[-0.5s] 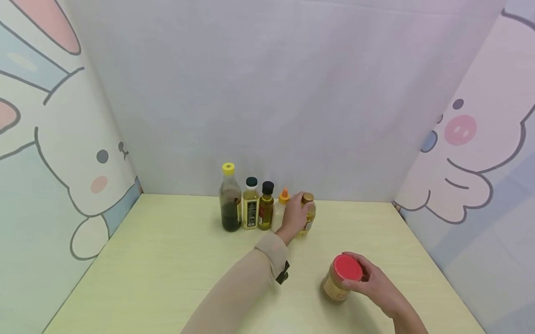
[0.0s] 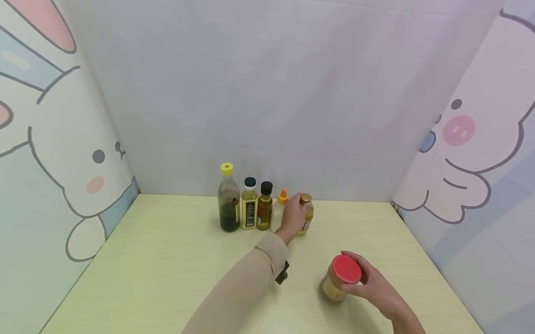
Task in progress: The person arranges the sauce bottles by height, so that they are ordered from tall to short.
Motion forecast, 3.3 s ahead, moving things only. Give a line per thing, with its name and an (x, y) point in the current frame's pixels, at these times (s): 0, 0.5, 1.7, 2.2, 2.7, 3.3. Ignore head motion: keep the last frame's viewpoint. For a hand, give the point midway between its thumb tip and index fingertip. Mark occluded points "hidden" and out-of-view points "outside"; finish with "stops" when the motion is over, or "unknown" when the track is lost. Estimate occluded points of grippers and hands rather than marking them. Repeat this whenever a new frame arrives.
peanut butter jar with red lid: (339, 279) (339, 278) (334, 245) (329, 234) (326, 225) (324, 219)
right hand: (346, 272) (344, 270) (340, 234) (334, 222) (331, 213) (329, 208)

